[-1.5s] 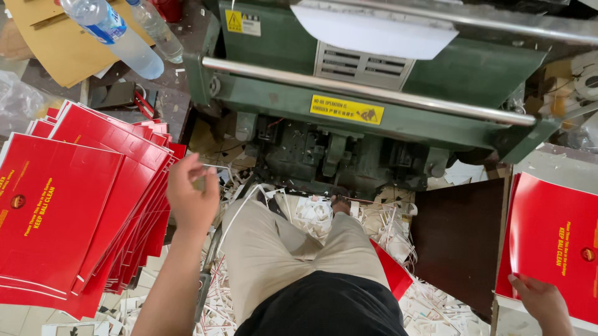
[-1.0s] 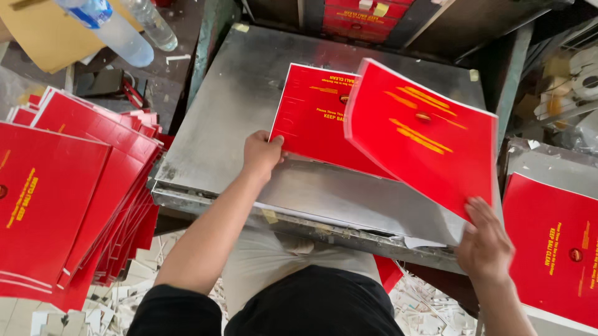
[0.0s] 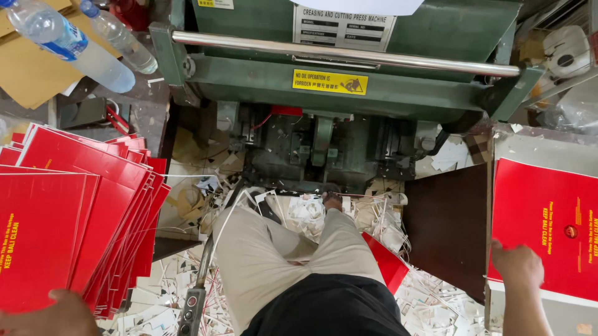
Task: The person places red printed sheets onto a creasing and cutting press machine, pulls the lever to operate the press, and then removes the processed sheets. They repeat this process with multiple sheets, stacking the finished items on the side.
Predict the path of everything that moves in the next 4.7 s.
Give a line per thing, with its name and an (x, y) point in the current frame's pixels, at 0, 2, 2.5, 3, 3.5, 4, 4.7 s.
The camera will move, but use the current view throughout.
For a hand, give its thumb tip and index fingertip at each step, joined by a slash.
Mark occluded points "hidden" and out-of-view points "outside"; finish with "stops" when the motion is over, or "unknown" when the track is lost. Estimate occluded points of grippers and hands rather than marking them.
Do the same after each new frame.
red printed sheet: (549, 229) hidden hidden (280, 133) (61, 204) (28, 246) (29, 247)
red printed sheet: hidden (540, 228) (563, 233) (366, 130) (323, 67) (327, 75) (331, 85)
red printed sheet: hidden hidden (485, 254) (485, 254) (485, 254) (545, 238) (551, 237)
left hand: (52, 295)/(1, 315) (51, 311)/outside (186, 190)/(169, 180) (266, 166)/(268, 171) (30, 331)/outside (54, 292)/(8, 316) (228, 154)/(220, 143)
right hand: (495, 242)/(517, 261) (484, 240)/(509, 266) (537, 265)/(529, 278) (423, 204)/(421, 185) (380, 83)/(394, 53) (483, 261)/(503, 285) (497, 273)/(500, 279)

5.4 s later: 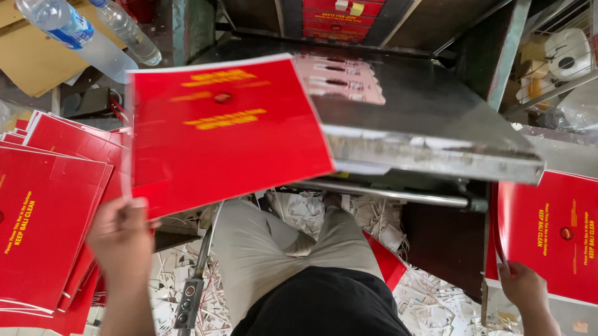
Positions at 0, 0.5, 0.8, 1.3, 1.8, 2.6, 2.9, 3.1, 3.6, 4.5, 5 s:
red printed sheet: (224, 131) (107, 189) (40, 222) (40, 222) (40, 222) (40, 222) (40, 222) (40, 222) (40, 222) (40, 222) hidden
red printed sheet: (553, 233) (548, 228) (595, 270) (441, 101) (325, 108) hidden hidden hidden (327, 121) (307, 121) (22, 202)
red printed sheet: hidden (515, 240) (515, 240) (515, 240) (515, 240) (542, 227) (547, 228) (547, 230) (544, 229) (551, 230) (400, 133)
right hand: (503, 268)/(503, 274) (508, 264)/(509, 269) (590, 278)/(591, 285) (508, 198)/(512, 174) (380, 165)/(379, 150) (482, 263)/(502, 271) (500, 267)/(506, 271) (486, 266)/(506, 269) (501, 266)/(500, 271) (516, 264)/(505, 277) (456, 211)/(455, 192)

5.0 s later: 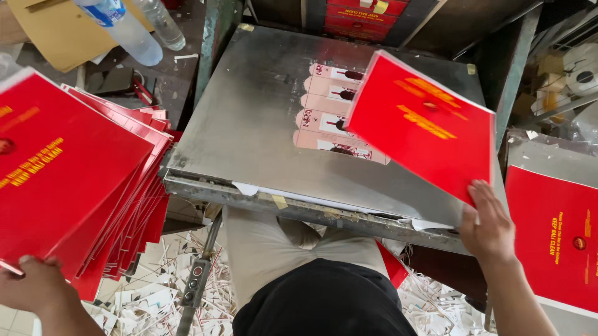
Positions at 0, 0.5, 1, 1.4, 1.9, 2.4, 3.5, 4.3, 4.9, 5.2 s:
red printed sheet: (51, 168) (71, 178) (71, 178) (71, 178) (71, 178) (71, 178) (71, 178) (71, 178) hidden hidden
red printed sheet: (425, 126) (348, 109) (345, 109) (348, 109) hidden hidden (353, 111) (153, 103) (53, 197) (53, 197)
red printed sheet: (556, 238) (556, 238) (556, 238) (556, 238) (556, 238) (568, 231) (563, 234) (562, 237) (400, 127) (347, 114)
left hand: (24, 263)/(22, 267) (186, 281)/(172, 280) (200, 300)/(203, 291) (196, 286)/(188, 276) (205, 275)/(187, 265) (242, 222)/(228, 202) (279, 199)/(264, 183) (92, 196)/(92, 195) (100, 259)/(64, 265) (179, 278)/(162, 269)
right hand: (472, 210)/(472, 193) (401, 170)/(398, 156) (394, 171)/(396, 139) (384, 171)/(391, 146) (493, 176)/(514, 165) (497, 273)/(506, 278) (506, 272)/(509, 288) (505, 265)/(501, 285) (453, 206)/(453, 188) (405, 172)/(400, 157)

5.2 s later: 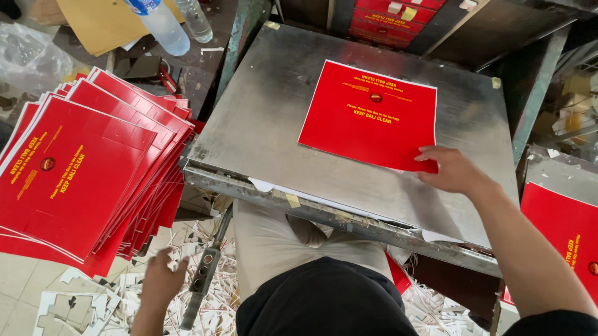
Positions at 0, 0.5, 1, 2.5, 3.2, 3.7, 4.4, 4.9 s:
red printed sheet: (371, 116) (363, 113) (371, 112) (404, 34) (281, 171) (82, 173) (86, 169) (86, 169)
red printed sheet: (565, 233) (565, 233) (565, 233) outside (376, 86) hidden hidden (369, 114)
red printed sheet: hidden hidden hidden (582, 192) (582, 192) (582, 192) (570, 250) (576, 253)
left hand: (188, 265)/(172, 254) (203, 289)/(211, 295) (202, 280)/(207, 286) (290, 97)/(278, 82) (195, 234)/(197, 238) (91, 247)/(61, 268) (252, 149)/(232, 129) (287, 219)/(278, 201)
right hand: (421, 180)/(417, 164) (404, 180)/(402, 161) (393, 178)/(402, 155) outside (424, 144)/(419, 130) (492, 178)/(510, 168) (528, 288)/(527, 303) (518, 287)/(524, 297)

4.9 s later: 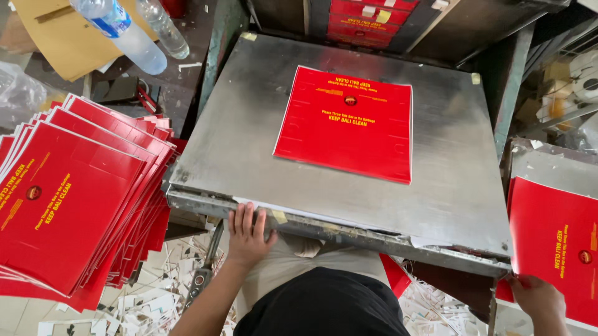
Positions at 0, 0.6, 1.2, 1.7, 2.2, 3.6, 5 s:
red printed sheet: (348, 121) (350, 118) (56, 153) (74, 190) (74, 190) (74, 190) hidden
red printed sheet: (559, 247) outside (356, 135) (333, 124) (352, 121) hidden (52, 177)
red printed sheet: hidden (552, 242) (552, 242) (552, 242) (552, 242) (567, 250) hidden
left hand: (274, 233)/(263, 216) (287, 139)/(292, 142) (18, 252)/(25, 266) (171, 282)/(156, 280) (195, 309)/(204, 314) (284, 232)/(273, 207) (59, 277)/(56, 283)
right hand: (511, 280)/(517, 289) (594, 300)/(585, 304) (405, 192)/(406, 171) (389, 176)/(388, 153) (394, 170)/(388, 150) (511, 289)/(517, 292) (461, 106)/(475, 81)

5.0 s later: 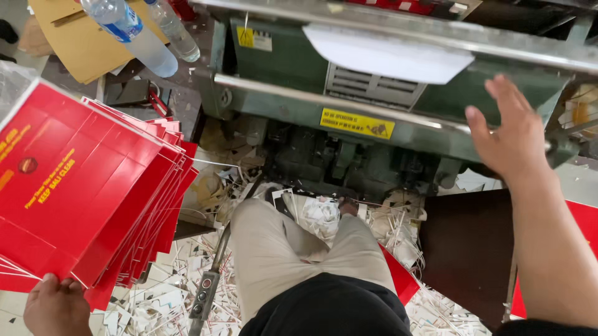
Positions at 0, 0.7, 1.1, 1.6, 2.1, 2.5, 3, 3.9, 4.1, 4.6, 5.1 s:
red printed sheet: (64, 182) (70, 209) (70, 209) (70, 209) (70, 209) (70, 209) hidden hidden hidden hidden hidden
red printed sheet: hidden hidden (391, 130) (391, 130) (366, 128) (180, 106) (65, 200) stops
red printed sheet: (581, 229) (576, 266) (582, 270) (582, 268) outside (389, 148) (350, 126) (356, 127) (360, 128) hidden hidden
red printed sheet: hidden hidden hidden hidden (578, 275) (578, 275) (578, 275) (578, 275) (578, 275) (578, 275) (592, 277)
left hand: (70, 278)/(68, 284) (207, 197)/(184, 182) (297, 187)/(279, 163) (291, 225)/(278, 205) (297, 140)/(300, 145) (127, 188)/(130, 187) (108, 278)/(78, 289) (198, 306)/(203, 313) (215, 278)/(200, 268) (254, 266)/(241, 248) (269, 255)/(261, 236)
right hand: (476, 117)/(492, 91) (517, 298)/(529, 303) (521, 299)/(528, 300) (525, 304)/(527, 302) outside (450, 215)/(447, 196) (406, 184)/(411, 151) (397, 185)/(418, 150) (399, 185)/(423, 154) (518, 250)/(546, 259) (526, 306)/(535, 307)

